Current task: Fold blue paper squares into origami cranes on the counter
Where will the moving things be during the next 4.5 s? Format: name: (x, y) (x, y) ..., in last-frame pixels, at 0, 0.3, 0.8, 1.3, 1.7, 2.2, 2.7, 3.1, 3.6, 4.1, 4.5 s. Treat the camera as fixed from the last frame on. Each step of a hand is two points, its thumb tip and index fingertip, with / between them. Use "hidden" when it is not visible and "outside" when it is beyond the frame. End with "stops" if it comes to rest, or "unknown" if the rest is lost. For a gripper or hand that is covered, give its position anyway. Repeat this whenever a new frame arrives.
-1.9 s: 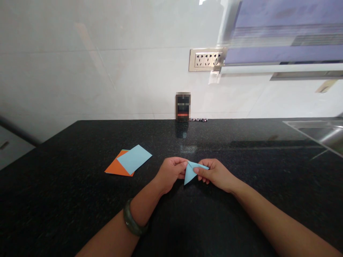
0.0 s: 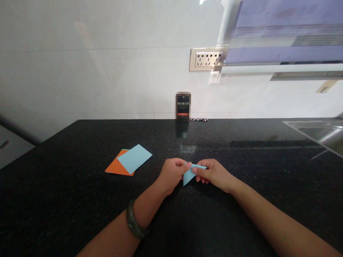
folded light blue origami paper: (191, 173) (191, 173) (192, 174) (193, 172) (192, 175) (192, 174) (194, 174) (191, 171) (195, 157) (196, 164) (195, 165)
left hand: (194, 163)/(191, 167) (194, 164)/(191, 168) (194, 166)/(191, 168) (193, 165)/(192, 167) (192, 165)/(191, 170) (194, 164)/(192, 169) (194, 163)/(192, 168) (190, 160)/(187, 167) (195, 164)/(196, 161) (193, 162)/(194, 169) (193, 162)/(194, 169)
right hand: (192, 169)/(197, 176) (193, 172)/(198, 176) (194, 173)/(198, 176) (194, 171)/(198, 175) (200, 163)/(203, 173) (194, 166)/(200, 175) (192, 168)/(197, 170) (198, 165)/(195, 155) (200, 161)/(201, 170) (201, 162)/(196, 164) (200, 163)/(195, 165)

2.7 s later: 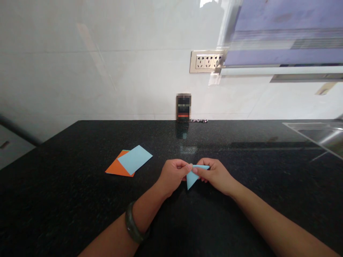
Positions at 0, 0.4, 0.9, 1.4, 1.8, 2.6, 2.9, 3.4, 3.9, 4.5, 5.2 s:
folded light blue origami paper: (194, 175) (191, 172) (195, 158) (197, 165) (196, 167) (198, 170) (199, 170) (202, 171) (202, 175) (202, 173) (194, 164)
left hand: (194, 164)/(193, 169) (190, 161)/(187, 168) (195, 166)/(196, 162) (193, 163)/(194, 170) (193, 163)/(194, 170) (196, 166)/(196, 174) (195, 166)/(195, 174) (194, 164)/(195, 171) (198, 166)/(201, 177) (196, 166)/(198, 174) (200, 169)/(200, 170)
right hand: (192, 169)/(197, 171) (198, 166)/(195, 156) (200, 162)/(201, 172) (202, 163)/(196, 165) (200, 164)/(195, 167) (201, 162)/(197, 167) (202, 162)/(198, 168) (198, 175)/(198, 173) (200, 174)/(198, 171) (200, 171)/(200, 153) (198, 166)/(197, 165)

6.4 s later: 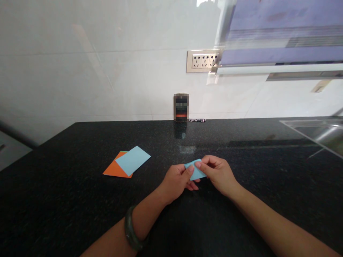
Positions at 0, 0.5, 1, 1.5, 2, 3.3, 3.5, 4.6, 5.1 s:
folded light blue origami paper: (195, 170) (195, 170) (196, 170) (197, 166) (194, 158) (193, 168) (191, 165) (187, 163) (187, 164)
left hand: (196, 166)/(198, 176) (194, 164)/(198, 176) (192, 162)/(197, 176) (197, 174)/(194, 182) (196, 168)/(196, 177) (194, 165)/(194, 173) (194, 167)/(195, 171) (185, 160)/(187, 159) (185, 160)/(188, 160)
right hand: (197, 163)/(200, 169) (197, 164)/(198, 169) (197, 164)/(199, 170) (200, 159)/(203, 167) (194, 170)/(194, 170) (192, 172)/(195, 173) (196, 162)/(198, 167) (192, 164)/(195, 161) (193, 164)/(191, 162)

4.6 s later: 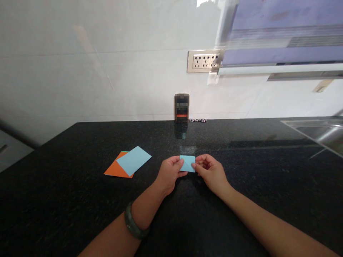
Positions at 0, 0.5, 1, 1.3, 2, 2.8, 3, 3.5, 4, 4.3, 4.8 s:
folded light blue origami paper: (188, 163) (188, 164) (187, 166) (187, 168) (186, 170) (187, 168) (188, 168) (192, 167) (191, 170) (189, 168) (191, 165)
left hand: (186, 160)/(188, 159) (186, 160)/(189, 160) (184, 158)/(188, 160) (184, 159)/(187, 162) (188, 161)/(187, 165) (185, 156)/(186, 164) (191, 163)/(188, 165) (185, 156)/(189, 165) (190, 163)/(188, 166) (191, 165)/(188, 168) (187, 158)/(188, 163)
right hand: (193, 164)/(196, 161) (194, 164)/(192, 162) (196, 167)/(186, 162) (194, 171)/(184, 168) (193, 174)/(183, 172) (190, 170)/(195, 174) (190, 170)/(196, 175) (193, 168)/(199, 171) (192, 166)/(197, 170) (192, 165)/(196, 169) (191, 166)/(196, 173)

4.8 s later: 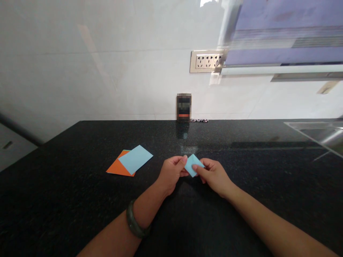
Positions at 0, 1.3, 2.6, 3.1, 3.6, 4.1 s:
folded light blue origami paper: (193, 165) (197, 162) (196, 164) (199, 161) (199, 174) (193, 167)
left hand: (189, 158)/(190, 163) (193, 162)/(195, 165) (190, 163)/(192, 159) (197, 170)/(197, 156) (194, 165)/(195, 162) (189, 162)/(193, 165)
right hand: (193, 166)/(198, 173) (196, 162)/(199, 165) (194, 163)/(199, 168) (199, 158)/(198, 165) (197, 170)/(199, 173) (194, 179)/(196, 169)

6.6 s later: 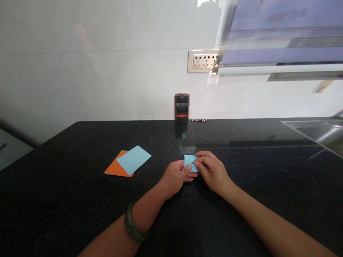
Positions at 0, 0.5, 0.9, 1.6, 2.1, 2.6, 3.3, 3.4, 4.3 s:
left hand: (194, 166)/(197, 165) (192, 165)/(197, 166) (191, 165)/(196, 166) (194, 164)/(197, 170) (194, 164)/(192, 170) (193, 164)/(192, 167) (194, 166)/(193, 169) stops
right hand: (198, 162)/(195, 166) (196, 163)/(194, 166) (195, 163)/(195, 162) (194, 164)/(196, 161) (193, 163)/(195, 161) (196, 159)/(198, 159) (194, 163)/(196, 162) (193, 163)/(196, 162) (190, 165)/(197, 170)

